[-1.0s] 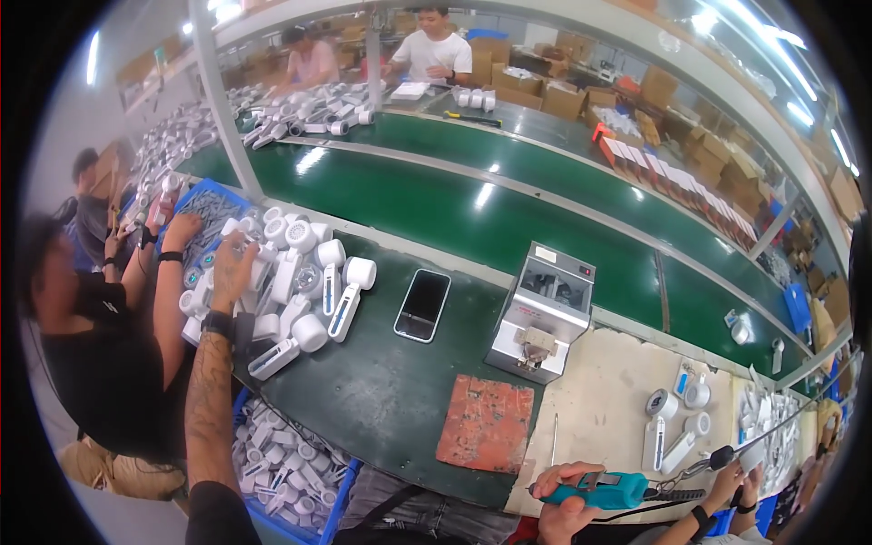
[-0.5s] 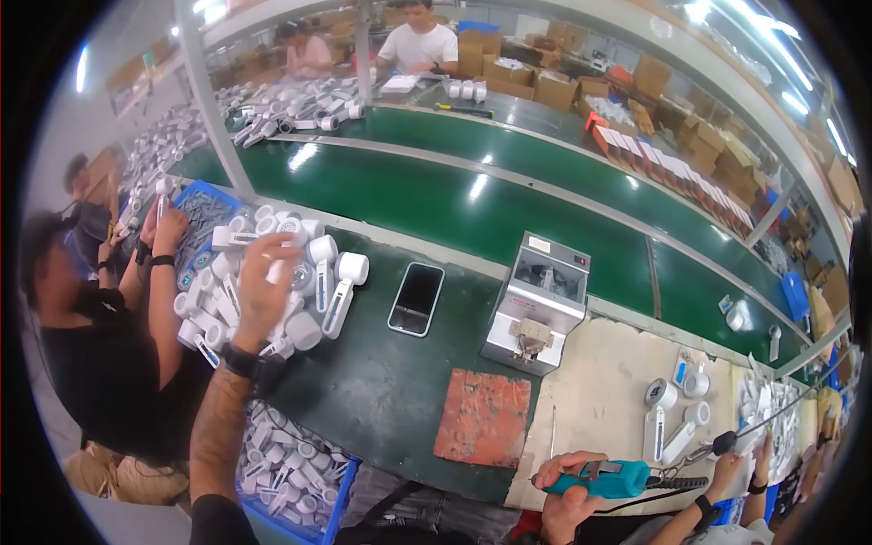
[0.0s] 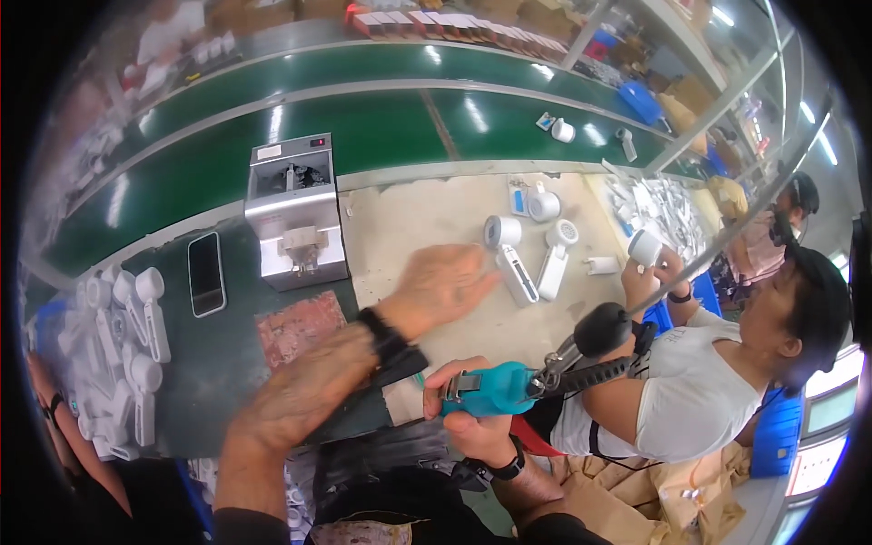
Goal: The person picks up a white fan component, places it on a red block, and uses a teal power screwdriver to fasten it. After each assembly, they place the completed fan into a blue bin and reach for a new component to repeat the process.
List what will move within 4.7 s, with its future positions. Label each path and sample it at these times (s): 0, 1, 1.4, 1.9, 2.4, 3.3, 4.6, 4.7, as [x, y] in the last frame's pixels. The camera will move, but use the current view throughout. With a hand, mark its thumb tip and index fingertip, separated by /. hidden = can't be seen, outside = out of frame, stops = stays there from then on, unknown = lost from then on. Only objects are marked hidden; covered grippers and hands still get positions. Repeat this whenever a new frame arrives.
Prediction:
teal power screwdriver: [490, 390] [461, 302] [305, 191] [314, 215] [340, 254] [300, 195] [371, 287] [375, 286]
white handheld fan: [510, 256] [345, 332] [330, 337] [323, 326] [326, 328] [318, 329] [330, 331] [329, 333]
left hand: [492, 282]/[467, 267] [342, 342]/[339, 326] [331, 362]/[325, 328] [326, 351]/[318, 313] [328, 350]/[319, 313] [322, 350]/[319, 313] [332, 346]/[326, 311] [331, 348]/[326, 316]
right hand: [449, 427]/[431, 376] [422, 318]/[419, 291] [269, 205]/[283, 198] [278, 233]/[290, 230] [302, 274]/[319, 260] [267, 204]/[278, 207] [343, 299]/[345, 291] [356, 295]/[349, 289]

